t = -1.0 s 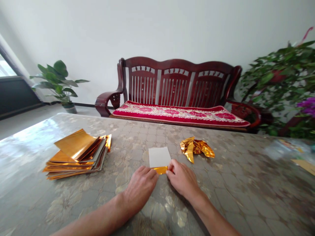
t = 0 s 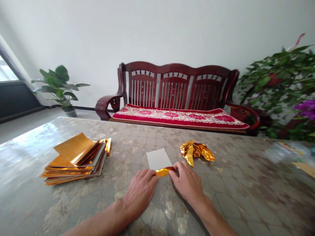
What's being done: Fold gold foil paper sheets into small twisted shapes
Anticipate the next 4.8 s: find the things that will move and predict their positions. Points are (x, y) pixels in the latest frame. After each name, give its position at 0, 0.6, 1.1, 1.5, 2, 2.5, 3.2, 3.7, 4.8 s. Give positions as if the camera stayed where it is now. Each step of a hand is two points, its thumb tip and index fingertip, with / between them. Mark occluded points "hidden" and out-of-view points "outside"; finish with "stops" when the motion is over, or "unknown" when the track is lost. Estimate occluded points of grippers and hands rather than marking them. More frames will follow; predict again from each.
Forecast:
left hand: (154, 182)/(159, 181) (155, 179)/(161, 167) (153, 169)/(155, 171) (154, 178)/(159, 170) (157, 176)/(158, 179) (155, 174)/(155, 177) (156, 176)/(156, 178) (156, 177)/(152, 181) (154, 172)/(147, 177)
right hand: (173, 169)/(174, 171) (173, 167)/(170, 160) (170, 170)/(166, 167) (172, 170)/(168, 172) (167, 177)/(166, 178) (169, 173)/(170, 178) (166, 177)/(166, 180) (166, 176)/(165, 181) (169, 174)/(170, 178)

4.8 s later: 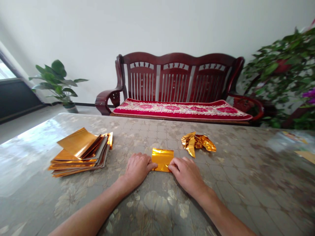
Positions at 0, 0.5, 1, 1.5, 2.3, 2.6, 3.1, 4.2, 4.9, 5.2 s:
left hand: (156, 164)/(149, 168) (157, 165)/(150, 168) (156, 165)/(149, 168) (156, 166)/(149, 167) (158, 180)/(160, 179) (154, 181)/(158, 177) (147, 181)/(151, 178) (159, 175)/(160, 174) (157, 171)/(158, 170) (157, 171)/(158, 171)
right hand: (171, 165)/(172, 168) (171, 165)/(172, 168) (171, 166)/(172, 169) (171, 166)/(172, 169) (166, 174)/(163, 174) (168, 172)/(167, 177) (175, 169)/(178, 177) (175, 169)/(174, 174) (170, 167)/(170, 169) (170, 167)/(169, 170)

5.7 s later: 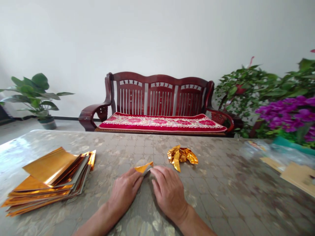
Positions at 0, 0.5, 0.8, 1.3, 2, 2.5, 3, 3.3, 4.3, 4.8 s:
gold foil paper sheet with gray back: (144, 169) (139, 172) (148, 170) (148, 175) (149, 175) (149, 177) stops
left hand: (142, 176)/(142, 181) (145, 176)/(140, 177) (140, 178)/(136, 163) (141, 182)/(143, 182) (144, 183)/(141, 188) (142, 180)/(139, 186) (141, 180)/(136, 186) stops
right hand: (156, 180)/(151, 173) (148, 185)/(146, 184) (158, 180)/(154, 182) (158, 184)/(154, 185) (155, 185)/(154, 187) (156, 181)/(155, 183) stops

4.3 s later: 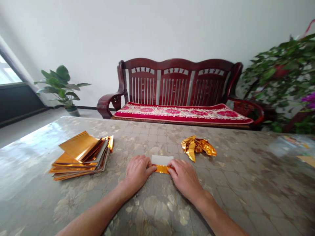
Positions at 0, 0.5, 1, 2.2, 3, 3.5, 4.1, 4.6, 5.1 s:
gold foil paper sheet with gray back: (162, 165) (162, 165) (163, 164) (162, 165) (165, 163) (164, 164) (165, 166) (166, 169) (164, 171)
left hand: (155, 166)/(149, 169) (154, 167)/(149, 169) (158, 168)/(161, 170) (151, 179)/(154, 177) (153, 169)/(160, 164) (155, 171)/(161, 168) (158, 175)/(163, 171) stops
right hand: (170, 168)/(169, 169) (170, 168)/(169, 169) (171, 168)/(171, 165) (177, 168)/(175, 166) (169, 173)/(166, 168) (172, 167)/(168, 171) (174, 165)/(173, 164) (171, 162)/(168, 156) (169, 168)/(163, 161)

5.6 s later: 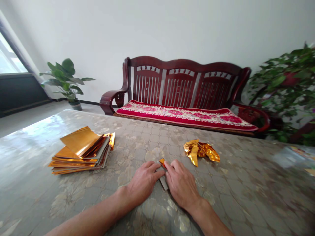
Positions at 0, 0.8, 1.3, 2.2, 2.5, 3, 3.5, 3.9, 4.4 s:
right hand: (168, 171)/(164, 165) (167, 171)/(163, 165) (165, 171)/(163, 162) (168, 173)/(165, 173) (171, 177)/(164, 174) (172, 183)/(166, 183) (171, 181)/(165, 181) (172, 178)/(166, 177) (173, 184)/(166, 178)

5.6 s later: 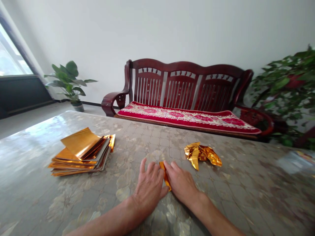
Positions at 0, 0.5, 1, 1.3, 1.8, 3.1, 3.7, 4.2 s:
left hand: (168, 185)/(164, 172) (167, 185)/(163, 174) (160, 178)/(165, 171) (162, 178)/(167, 171) (163, 180)/(169, 167) (164, 178)/(165, 166) (162, 172)/(163, 169) (166, 177)/(169, 176)
right hand: (168, 171)/(163, 163) (170, 170)/(166, 162) (170, 171)/(168, 162) (172, 170)/(168, 161) (174, 168)/(169, 160) (168, 170)/(163, 166) (175, 178)/(164, 170) (174, 179)/(164, 165)

